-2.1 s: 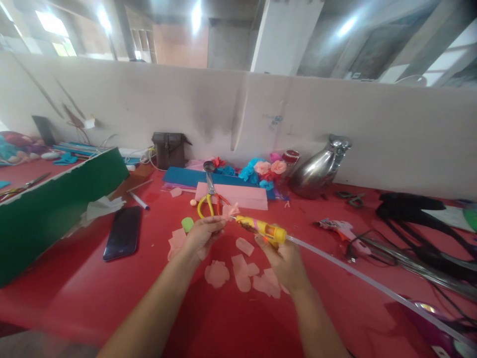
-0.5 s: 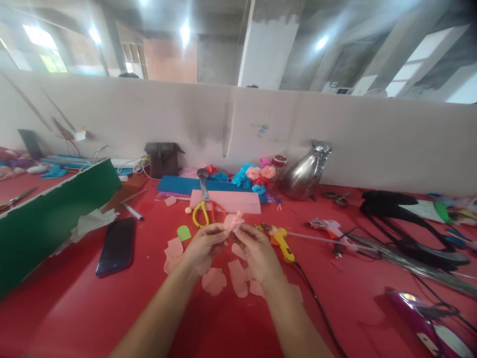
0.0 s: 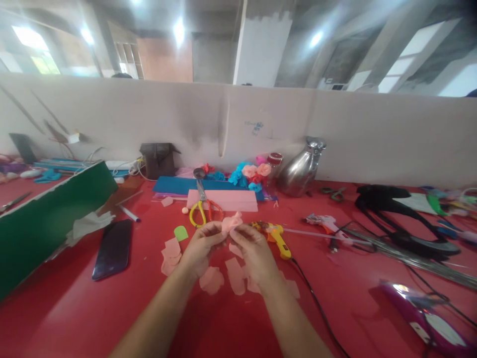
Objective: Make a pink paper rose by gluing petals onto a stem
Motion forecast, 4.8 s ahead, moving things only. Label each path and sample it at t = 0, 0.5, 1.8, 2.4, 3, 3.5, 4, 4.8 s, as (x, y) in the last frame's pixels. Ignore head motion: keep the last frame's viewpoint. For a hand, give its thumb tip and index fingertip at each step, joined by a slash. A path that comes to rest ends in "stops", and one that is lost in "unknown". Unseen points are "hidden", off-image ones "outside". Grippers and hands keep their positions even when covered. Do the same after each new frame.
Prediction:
pink paper rose on a stem: (232, 223) (226, 219) (223, 220) (222, 220) (222, 220) (220, 222) (227, 226) (233, 234)
left hand: (228, 234)/(227, 229) (226, 231)/(223, 227) (222, 227)/(222, 224) (221, 228)/(218, 219) (223, 229)/(219, 217) (225, 231)/(219, 211) (230, 235)/(231, 230) (228, 236)/(231, 236)
right hand: (233, 232)/(231, 227) (227, 233)/(225, 227) (225, 235)/(223, 231) (224, 235)/(221, 232) (223, 236)/(220, 234) (222, 237)/(218, 236) (229, 236)/(226, 232) (246, 227)/(238, 230)

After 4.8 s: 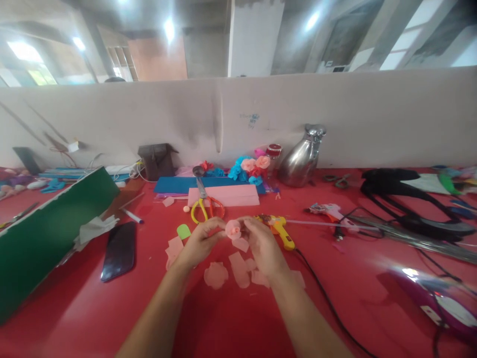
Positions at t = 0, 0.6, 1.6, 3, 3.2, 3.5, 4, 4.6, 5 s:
yellow hot glue gun: (279, 226) (279, 226) (279, 226) (279, 226) (279, 226) (279, 226) (279, 226) (277, 224) (268, 210)
pink paper rose on a stem: (233, 230) (231, 235) (227, 234) (230, 217) (231, 218) (235, 221) (234, 223) (219, 211) (215, 209)
left hand: (228, 232)/(231, 232) (231, 236)/(236, 236) (229, 235)/(231, 238) (230, 226)/(231, 228) (230, 226)/(229, 230) (233, 231)/(232, 235) (232, 233)/(229, 235) (220, 222)/(217, 221) (213, 218)/(211, 216)
right hand: (245, 222)/(237, 225) (239, 226)/(234, 231) (247, 221)/(239, 221) (238, 222)/(235, 223) (245, 221)/(244, 218) (241, 224)/(241, 223) (246, 222)/(241, 222) (279, 235)/(281, 234) (258, 227)/(258, 216)

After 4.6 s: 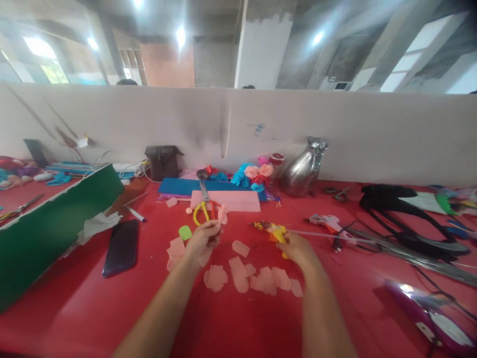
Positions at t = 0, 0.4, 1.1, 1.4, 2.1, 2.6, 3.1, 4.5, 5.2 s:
yellow hot glue gun: (277, 232) (268, 217) (250, 219) (248, 222) (247, 223) (247, 223) (247, 224) (250, 224) (284, 235)
left hand: (223, 226)/(220, 224) (216, 221)/(214, 219) (215, 221)/(213, 218) (216, 221)/(213, 218) (217, 222)/(215, 219) (217, 222)/(215, 219) (218, 222)/(216, 219) (217, 222)/(215, 219) (227, 226)/(225, 222)
right hand: (278, 243)/(280, 242) (259, 233)/(259, 223) (245, 227)/(244, 232) (243, 227)/(248, 240) (242, 229)/(249, 243) (243, 230)/(250, 244) (243, 230)/(246, 242) (246, 229)/(252, 244) (247, 225)/(245, 227)

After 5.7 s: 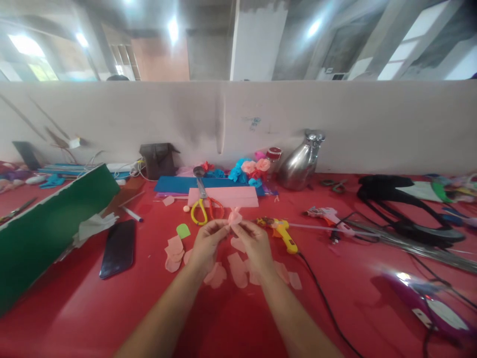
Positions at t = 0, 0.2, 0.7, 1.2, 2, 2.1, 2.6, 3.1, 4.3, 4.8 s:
pink paper rose on a stem: (235, 217) (235, 217) (237, 216) (230, 225) (230, 219) (231, 220) (226, 221) (227, 223) (225, 212) (228, 216)
right hand: (233, 224)/(230, 222) (234, 223)/(231, 223) (235, 226)/(236, 221) (238, 226)/(237, 226) (232, 232)/(230, 230) (230, 232)/(228, 229) (241, 231)/(237, 229) (245, 224)/(241, 230) (226, 232)/(224, 227) (228, 232)/(223, 230)

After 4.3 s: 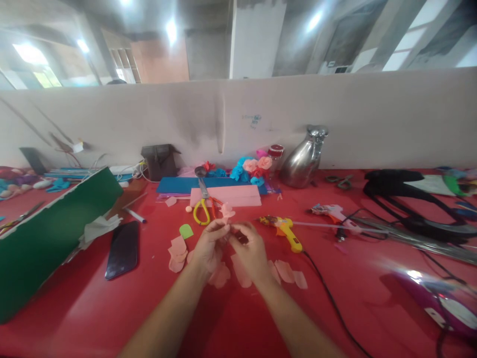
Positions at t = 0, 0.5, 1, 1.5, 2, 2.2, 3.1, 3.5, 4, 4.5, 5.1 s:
pink paper rose on a stem: (227, 212) (230, 216) (230, 215) (230, 219) (228, 224) (230, 227) (230, 228) (231, 228) (227, 214) (234, 216) (215, 209)
left hand: (230, 227)/(226, 223) (232, 229)/(231, 224) (229, 225)/(228, 221) (230, 226)/(230, 223) (230, 228)/(230, 221) (230, 230)/(232, 224) (230, 230)/(232, 223) (229, 229)/(230, 224) (229, 225)/(228, 226) (231, 230)/(232, 227) (220, 220)/(220, 219)
right hand: (229, 232)/(227, 227) (231, 232)/(225, 230) (231, 232)/(225, 231) (234, 233)/(224, 230) (236, 231)/(232, 231) (245, 223)/(238, 229) (239, 226)/(238, 233) (241, 224)/(238, 234) (231, 232)/(229, 229) (231, 234)/(224, 234) (241, 228)/(235, 224)

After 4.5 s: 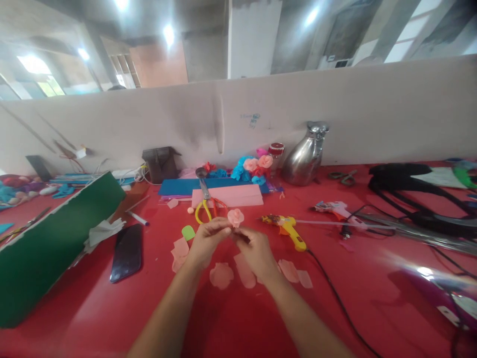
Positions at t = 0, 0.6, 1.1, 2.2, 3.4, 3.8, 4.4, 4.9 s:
pink paper rose on a stem: (236, 217) (216, 210) (198, 210) (214, 214) (224, 223) (220, 222) (213, 216) (220, 217)
pink paper petal: hidden (241, 242) (241, 242) (240, 243) (237, 243) (237, 243) (228, 228) (232, 234)
left hand: (232, 231)/(233, 227) (221, 221)/(221, 220) (207, 213)/(204, 219) (225, 227)/(222, 229) (231, 241)/(231, 238) (230, 240)/(228, 234) (229, 234)/(220, 233) (231, 233)/(224, 236)
right hand: (233, 234)/(226, 234) (243, 228)/(237, 224) (247, 259)/(243, 260) (248, 261)/(247, 264) (245, 245)/(245, 248) (245, 242)/(245, 244) (242, 238)/(244, 241) (235, 229)/(237, 230)

